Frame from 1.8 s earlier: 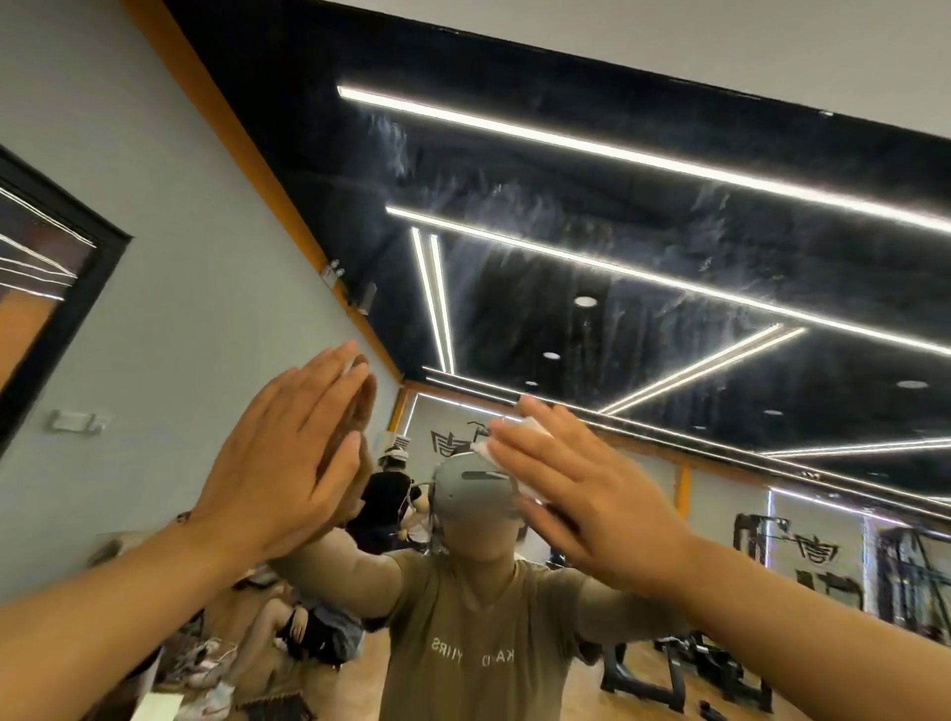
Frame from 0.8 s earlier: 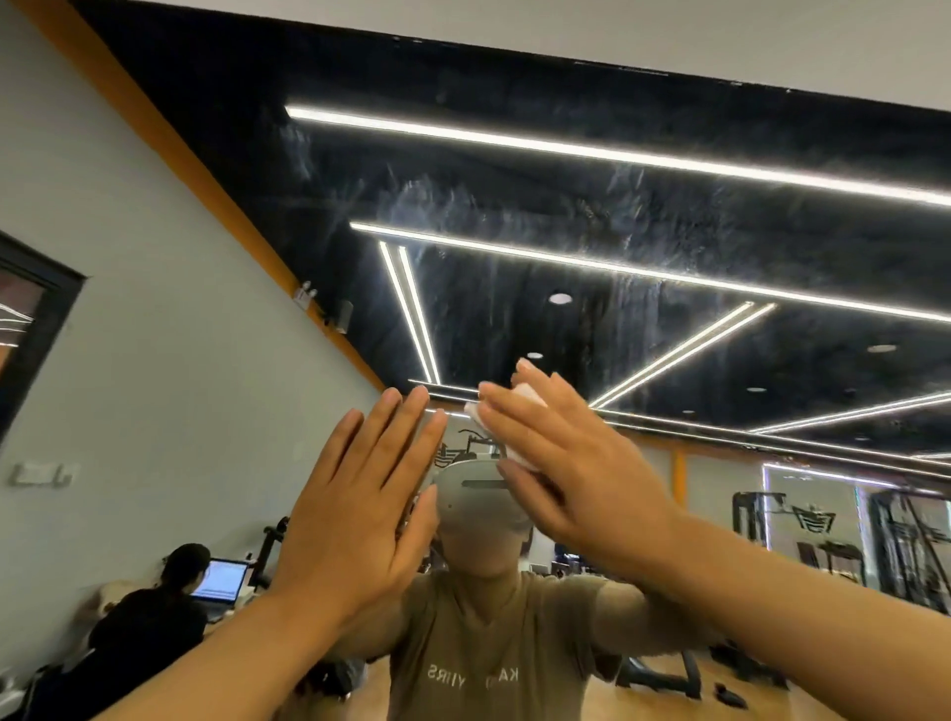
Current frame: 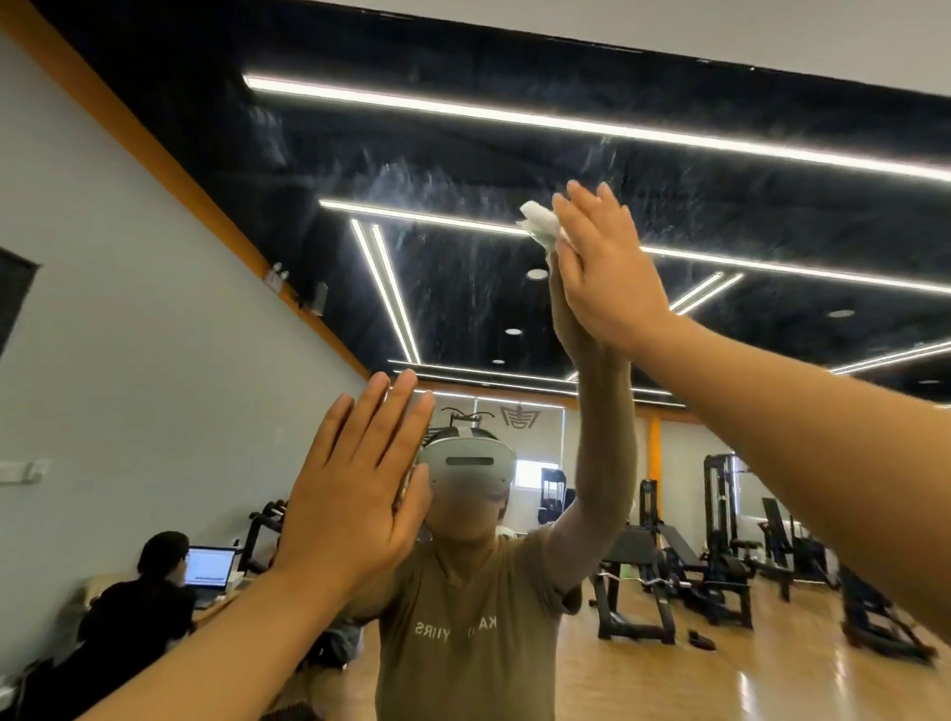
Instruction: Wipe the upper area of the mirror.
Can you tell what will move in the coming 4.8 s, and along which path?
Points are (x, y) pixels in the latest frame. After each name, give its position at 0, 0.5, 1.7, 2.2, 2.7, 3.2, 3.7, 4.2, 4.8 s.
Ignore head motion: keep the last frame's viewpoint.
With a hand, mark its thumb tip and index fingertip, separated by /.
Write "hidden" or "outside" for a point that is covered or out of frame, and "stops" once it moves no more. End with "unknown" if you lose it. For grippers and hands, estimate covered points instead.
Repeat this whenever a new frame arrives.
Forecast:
white tissue: (544, 223) (497, 572) (482, 512) (456, 481) (439, 305) (341, 643) (417, 288) (338, 562) (332, 297)
left hand: (423, 461)/(419, 389) (388, 578)/(387, 482) (354, 628)/(349, 532) (338, 639)/(348, 541) (333, 637)/(347, 541) (230, 661)/(234, 554) (227, 662)/(236, 553) (211, 654)/(220, 544) (71, 597)/(89, 489)
right hand: (561, 238)/(556, 201) (516, 635)/(470, 568) (452, 565)/(443, 494) (442, 537)/(415, 472) (436, 337)/(446, 285) (326, 701)/(301, 622) (422, 316)/(432, 258) (300, 625)/(296, 539) (322, 318)/(343, 270)

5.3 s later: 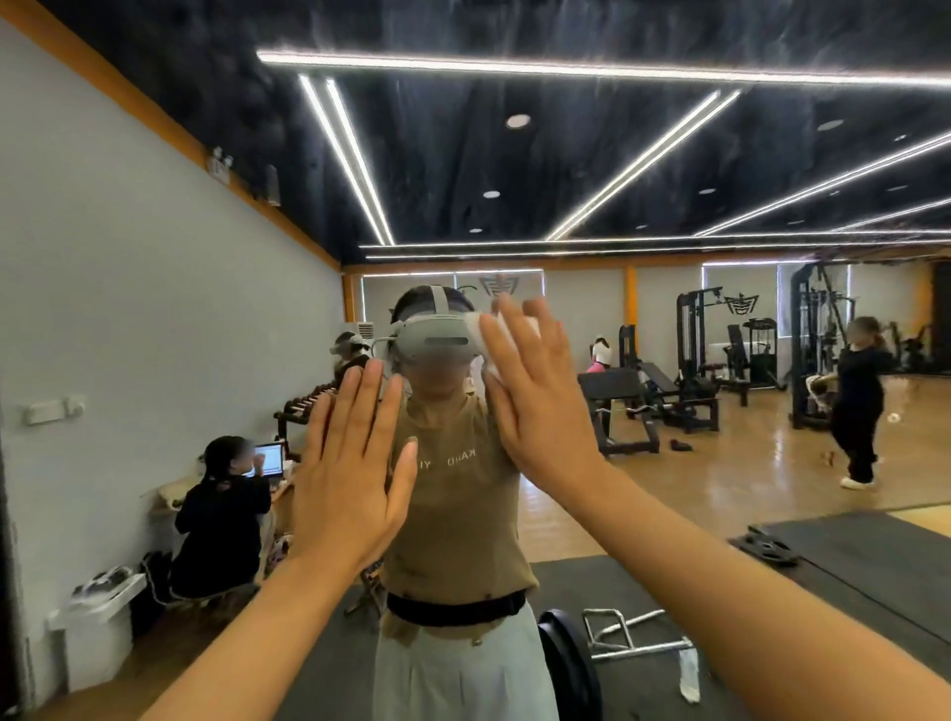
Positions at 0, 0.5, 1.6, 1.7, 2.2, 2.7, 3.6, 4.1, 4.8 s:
white tissue: (496, 333) (439, 234) (335, 158) (340, 79) (358, 389) (360, 389) (490, 515) (546, 185) (573, 486)
left hand: (410, 438)/(388, 370) (365, 425)/(340, 351) (331, 435)/(313, 368) (331, 433)/(314, 366) (325, 435)/(309, 366) (324, 435)/(307, 366) (441, 495)/(424, 424) (461, 495)/(448, 429) (511, 486)/(487, 424)
right hand: (493, 369)/(491, 312) (456, 261)/(443, 209) (364, 186)/(335, 135) (359, 104)/(338, 47) (368, 427)/(335, 372) (395, 408)/(344, 372) (500, 547)/(464, 513) (558, 216)/(551, 156) (596, 506)/(558, 478)

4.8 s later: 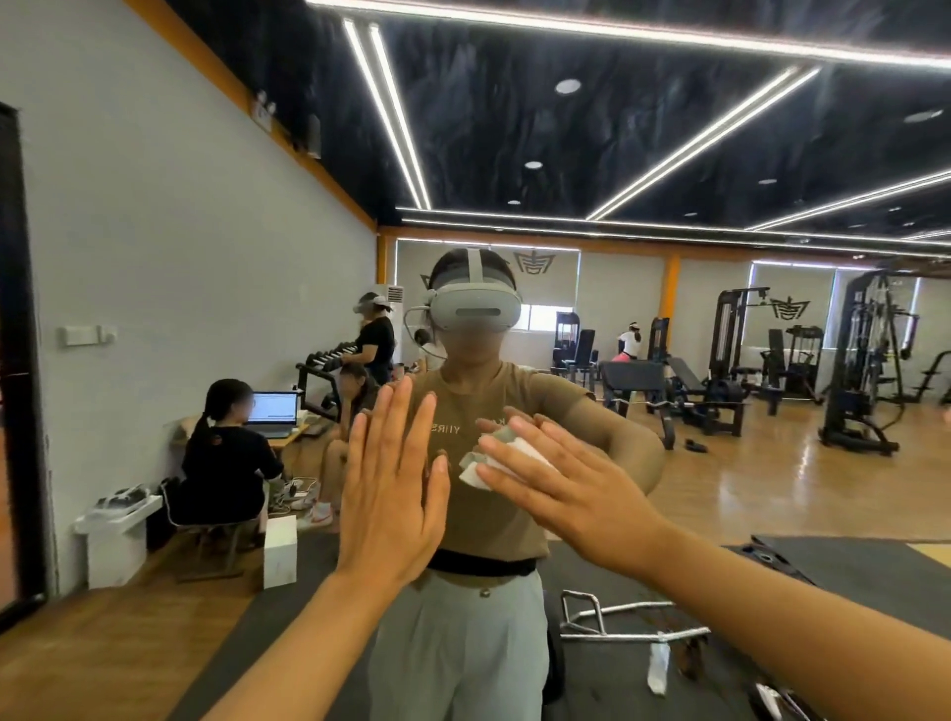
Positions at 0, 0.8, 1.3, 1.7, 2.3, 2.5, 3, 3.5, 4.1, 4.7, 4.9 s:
white tissue: (502, 461) (562, 384) (610, 385) (694, 198) (720, 402) (779, 245) (760, 409) (746, 475) (729, 498) (695, 491) (691, 366)
left hand: (436, 452)/(420, 386) (474, 460)/(442, 396) (527, 470)/(499, 406) (531, 469)/(501, 406) (547, 466)/(498, 407) (549, 468)/(500, 407) (551, 469)/(502, 408) (568, 559)/(541, 487) (529, 592)/(501, 524) stops
right hand: (526, 485)/(483, 450) (571, 424)/(557, 369) (623, 419)/(607, 357) (683, 249)/(682, 181) (681, 436)/(690, 382) (734, 285)/(755, 224) (725, 446)/(740, 389) (719, 512)/(710, 459) (696, 527)/(697, 478) (676, 522)/(665, 474) (677, 407)/(675, 351)

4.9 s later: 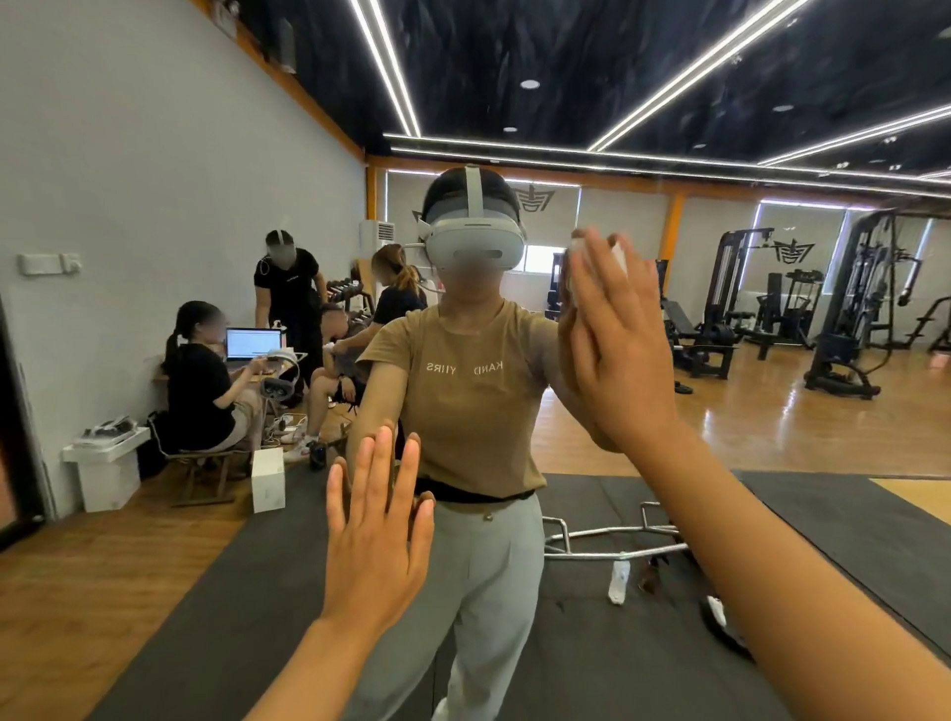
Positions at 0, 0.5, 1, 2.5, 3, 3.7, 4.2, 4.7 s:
white tissue: (602, 263) (500, 520) (521, 245) (281, 452) (302, 159) (189, 456) (147, 131) (146, 483)
left hand: (424, 497)/(404, 432) (422, 499)/(404, 432) (421, 504)/(406, 437) (217, 456)/(195, 389) (158, 435)/(136, 364) (102, 430)/(88, 356) (97, 437)/(95, 364) (52, 465)/(35, 382)
right hand: (587, 309)/(585, 246) (508, 543)/(472, 513) (525, 293)/(500, 234) (277, 487)/(242, 456) (316, 226)/(273, 153) (210, 479)/(148, 463) (162, 186)/(127, 113) (158, 508)/(107, 490)

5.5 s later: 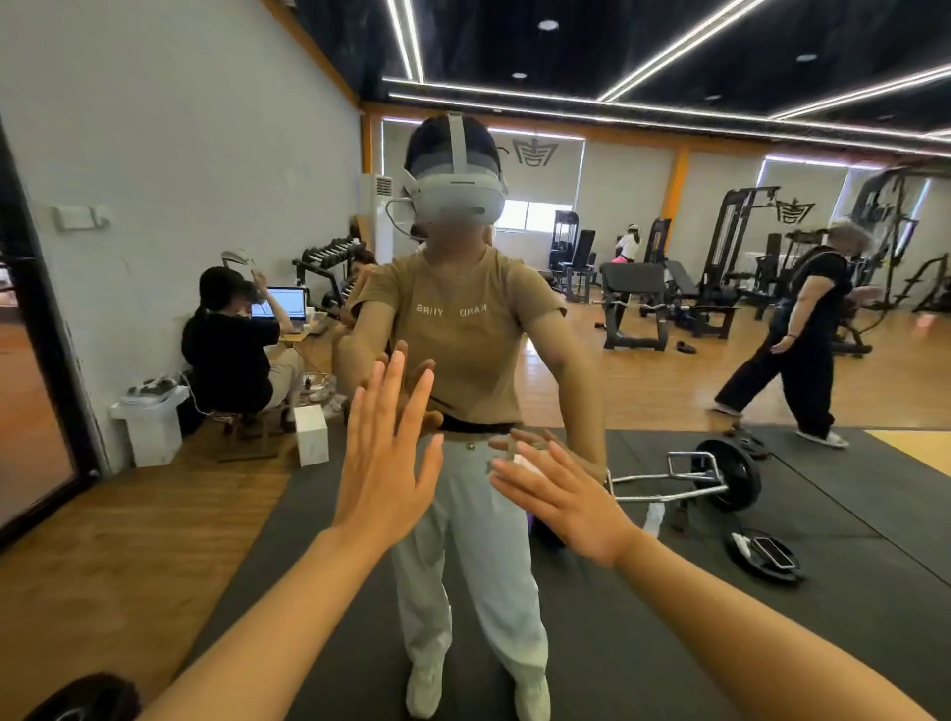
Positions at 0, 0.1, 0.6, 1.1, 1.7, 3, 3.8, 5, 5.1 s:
white tissue: (525, 467) (528, 462) (671, 239) (640, 459) (766, 382) (776, 507) (787, 466) (637, 547) (653, 513)
left hand: (436, 430)/(421, 363) (442, 433)/(427, 370) (493, 416)/(472, 357) (574, 451)/(564, 394) (642, 457)/(631, 401) (679, 486)/(670, 425) (669, 489)/(666, 439) (553, 535)/(542, 486) (539, 540)/(530, 493)
right hand: (534, 486)/(496, 462) (542, 478)/(501, 459) (666, 271)/(667, 225) (647, 478)/(613, 460) (747, 410)/(744, 375) (794, 526)/(760, 507) (764, 485)/(771, 455) (648, 558)/(619, 551) (663, 526)/(637, 516)

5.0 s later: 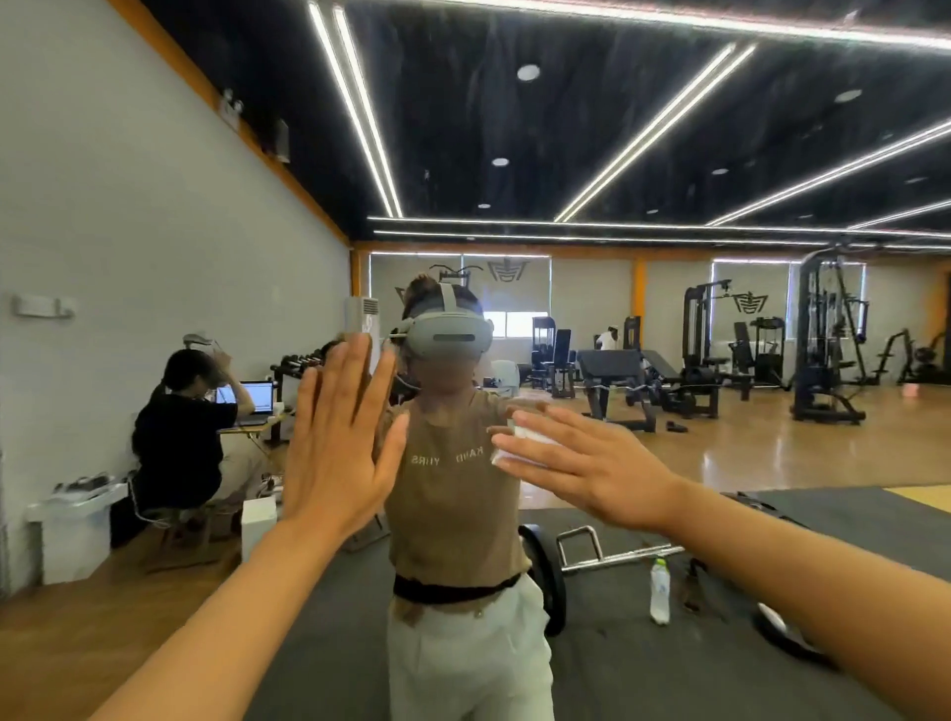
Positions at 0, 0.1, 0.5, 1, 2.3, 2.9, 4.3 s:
white tissue: (525, 440) (531, 379) (437, 238) (402, 312) (221, 159) (273, 417) (386, 373)
left hand: (402, 415)/(380, 344) (383, 424)/(365, 355) (305, 421)/(282, 355) (301, 428)/(285, 366) (216, 432)/(199, 371) (182, 434)/(155, 376) (182, 433)/(133, 380)
right hand: (544, 459)/(498, 442) (551, 404)/(508, 379) (437, 295)/(417, 227) (437, 347)/(387, 315) (233, 183)/(221, 120) (313, 408)/(259, 424) (394, 412)/(361, 366)

